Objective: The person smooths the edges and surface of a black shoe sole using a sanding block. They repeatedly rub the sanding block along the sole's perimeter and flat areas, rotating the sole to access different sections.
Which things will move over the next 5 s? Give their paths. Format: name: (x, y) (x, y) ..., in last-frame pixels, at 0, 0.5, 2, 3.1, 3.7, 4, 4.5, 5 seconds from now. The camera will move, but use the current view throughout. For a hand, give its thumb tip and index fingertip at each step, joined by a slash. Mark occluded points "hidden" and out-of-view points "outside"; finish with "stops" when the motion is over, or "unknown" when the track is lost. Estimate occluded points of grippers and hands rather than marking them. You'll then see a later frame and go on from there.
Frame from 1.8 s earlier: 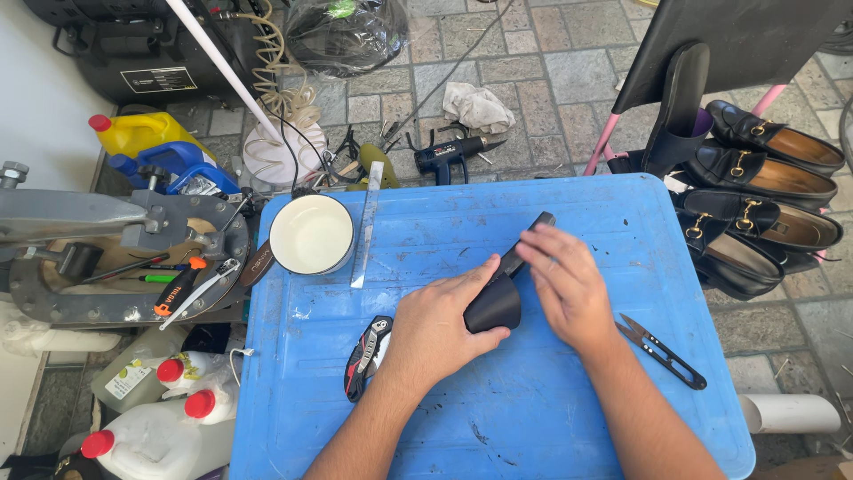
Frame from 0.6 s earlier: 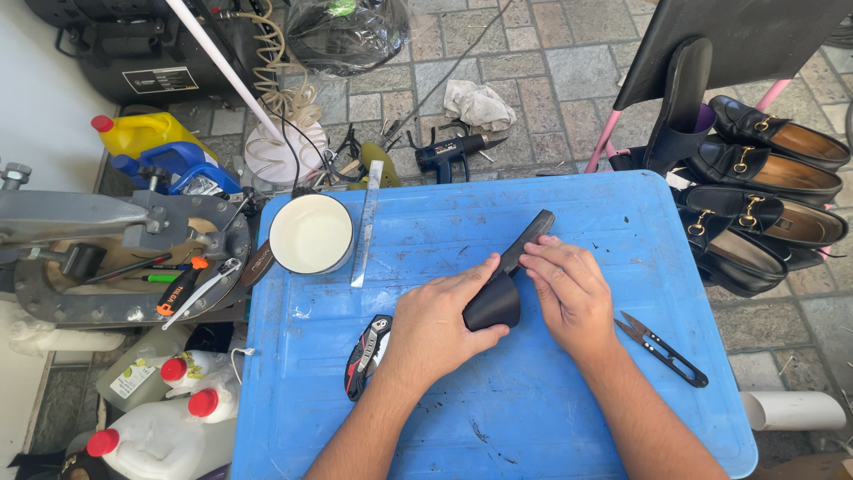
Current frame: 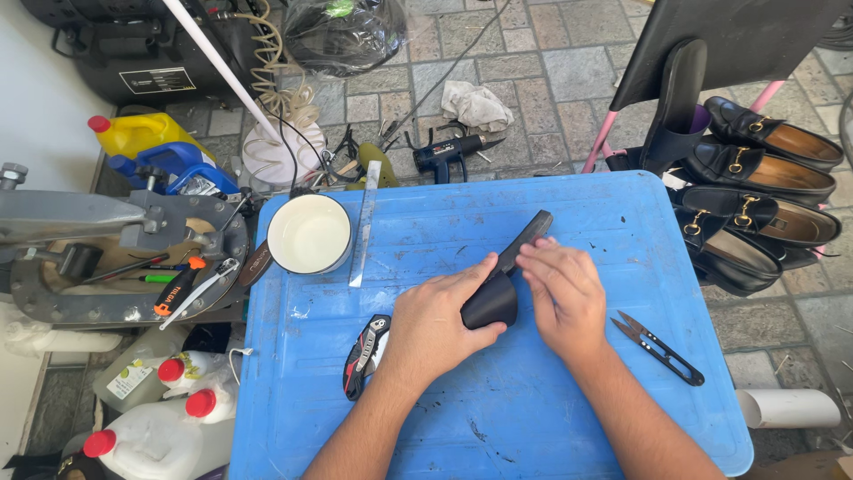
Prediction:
right hand: (525, 269)/(521, 257) (549, 238)/(547, 228) (528, 260)/(522, 249) (519, 270)/(513, 263) (519, 268)/(513, 261) (523, 269)/(516, 260) (519, 275)/(510, 267) (514, 275)/(508, 266)

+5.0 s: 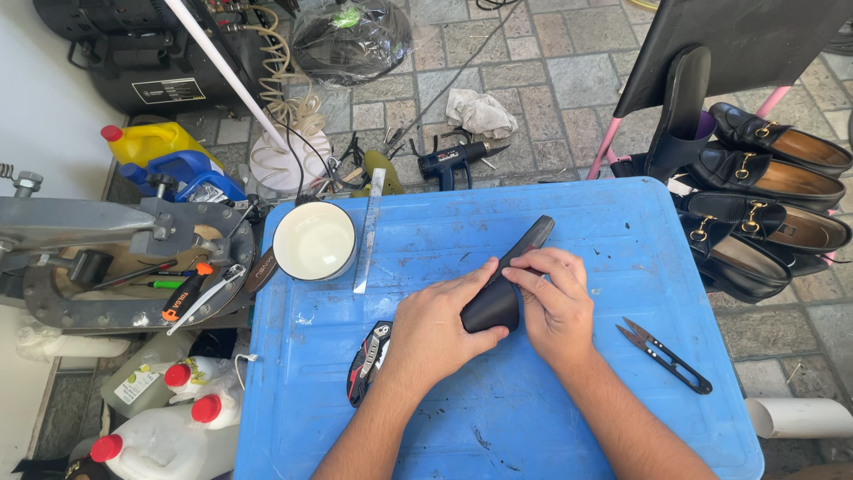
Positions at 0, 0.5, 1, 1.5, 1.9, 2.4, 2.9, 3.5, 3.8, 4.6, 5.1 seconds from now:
black slide sandal: (498, 275) (500, 274) (501, 275) (500, 277) (499, 278) (499, 278) (500, 278) (484, 262) (510, 257) (519, 264) (510, 261)
reddish-brown sanding block: hidden hidden hidden hidden hidden hidden hidden (595, 262) (574, 271) (571, 281) (574, 286)
left hand: (505, 339)/(498, 257) (505, 339)/(498, 258) (506, 339)/(498, 257) (504, 341)/(497, 259) (504, 342)/(497, 260) (504, 343)/(497, 261) (504, 344)/(498, 262) (479, 327)/(481, 249) (491, 322)/(498, 255) (486, 328)/(507, 268) (474, 317)/(499, 266)
right hand: (516, 279)/(509, 270) (521, 276)/(513, 269) (525, 272)/(517, 265) (528, 268)/(521, 260) (520, 279)/(512, 271) (518, 280)/(513, 272) (557, 249)/(546, 242) (607, 242)/(607, 235) (583, 268)/(588, 259) (543, 284)/(579, 229) (585, 274)/(588, 232)

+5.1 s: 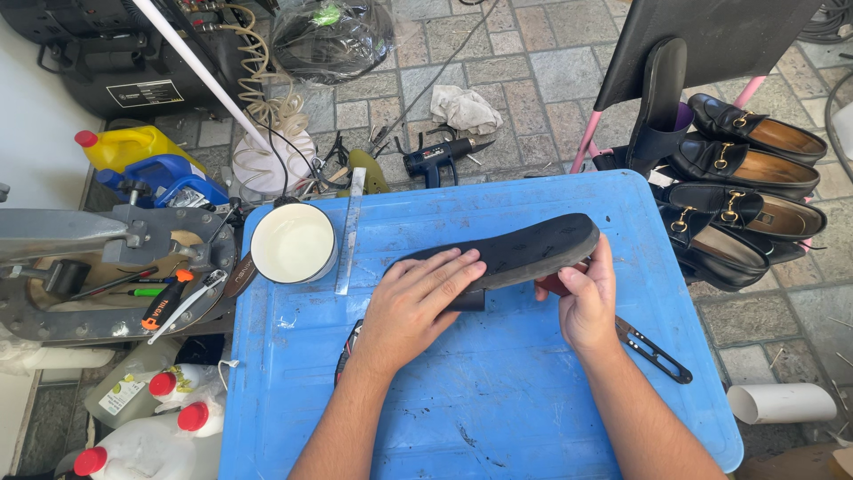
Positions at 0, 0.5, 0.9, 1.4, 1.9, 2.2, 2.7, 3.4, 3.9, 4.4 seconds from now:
black slide sandal: (493, 259) (483, 261) (493, 284) (474, 312) (460, 313) (473, 313) stops
reddish-brown sanding block: (557, 281) (572, 289) (557, 332) (539, 387) (549, 385) (541, 373) (541, 373) (504, 318) (526, 348) (526, 351)
left hand: (459, 315)/(481, 263) (445, 296)/(458, 268) (452, 303)/(473, 254) (459, 313)/(458, 272) (479, 293)/(453, 248) (482, 278)/(467, 252) (473, 267)/(470, 257) (472, 266)/(470, 259) (475, 271)/(470, 261) (476, 272)/(471, 261)
right hand: (566, 270)/(570, 228) (600, 259)/(568, 241) (567, 325)/(561, 285) (509, 420)/(519, 365) (539, 402)/(532, 375) (537, 386)/(532, 371) (526, 374)/(526, 376) (490, 320)/(493, 319) (509, 345)/(515, 351) (510, 349)/(520, 360)

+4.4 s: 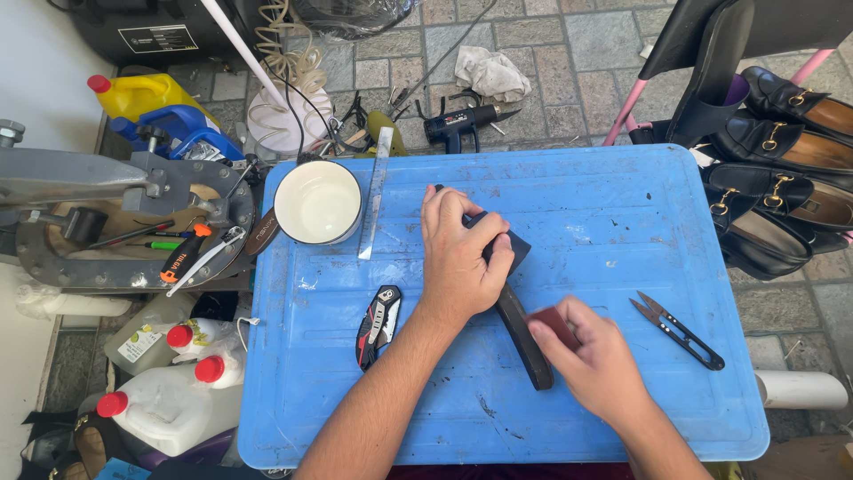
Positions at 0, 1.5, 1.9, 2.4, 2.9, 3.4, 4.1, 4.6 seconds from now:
reddish-brown sanding block: (552, 329) (553, 333) (528, 281) (549, 322) (538, 296) (531, 280) (528, 289) (564, 355)
right hand: (535, 326)/(545, 337) (537, 331)/(545, 340) (511, 282)/(512, 284) (529, 314)/(543, 326) (521, 295)/(531, 304) (516, 282)/(522, 291) (514, 290)/(524, 298) (545, 348)/(552, 355)

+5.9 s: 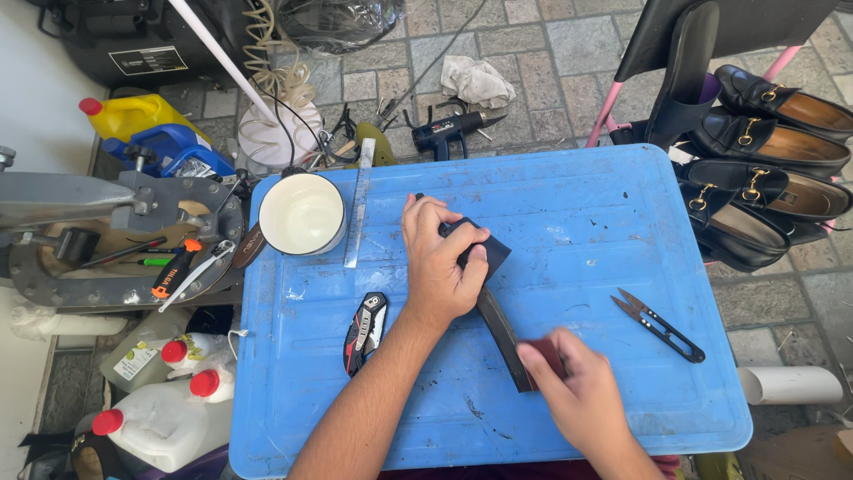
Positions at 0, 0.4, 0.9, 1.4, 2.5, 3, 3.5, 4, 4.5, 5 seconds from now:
reddish-brown sanding block: (544, 356) (514, 296) (546, 357) (530, 332) (513, 293) (537, 332) (536, 330) (523, 303) (518, 297) (531, 319)
right hand: (524, 347)/(534, 365) (498, 297)/(508, 307) (525, 351)/(537, 366) (512, 325)/(528, 336) (500, 292)/(513, 298) (521, 334)/(531, 337) (518, 327)/(527, 333) (508, 306)/(517, 312) (504, 301)/(512, 306) (514, 316)/(524, 325)

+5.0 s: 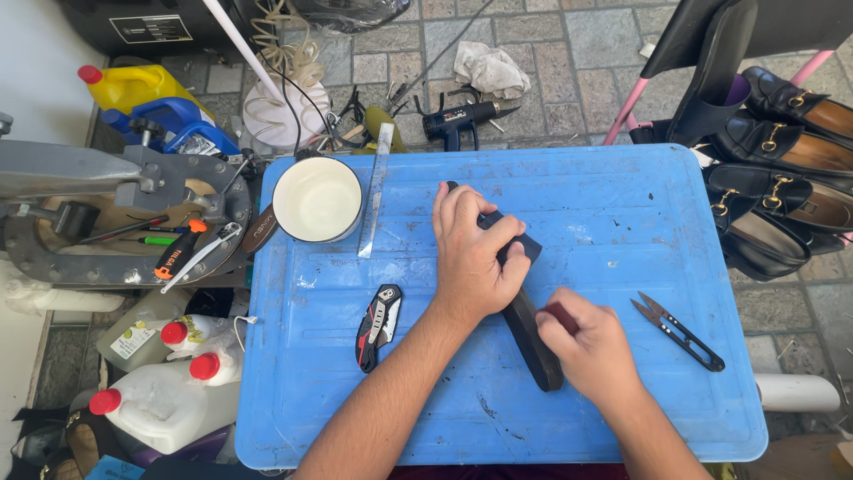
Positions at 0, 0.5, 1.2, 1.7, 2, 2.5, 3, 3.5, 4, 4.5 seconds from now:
black slide sandal: (510, 285) (514, 285) (512, 286) (512, 285) (514, 288) (510, 288) (523, 278) (514, 279) (511, 260) (508, 260)
reddish-brown sanding block: (558, 319) (574, 347) (564, 338) (540, 286) (559, 329) (549, 310) (550, 367) (529, 360) (547, 335) (547, 327)
left hand: (520, 253)/(519, 232) (522, 252)/(521, 233) (519, 254)/(519, 234) (517, 254)/(517, 234) (519, 255)/(519, 235) (519, 255)/(521, 235) (530, 244)/(509, 195) (502, 216)/(493, 157) (526, 219)/(479, 144) (517, 217)/(471, 150)
right hand: (540, 315)/(551, 324) (555, 342)/(565, 353) (547, 336)/(558, 346) (526, 290)/(531, 292) (542, 327)/(557, 335) (535, 311)/(541, 314) (540, 357)/(544, 365) (520, 348)/(522, 351) (536, 322)/(534, 327) (533, 315)/(537, 320)

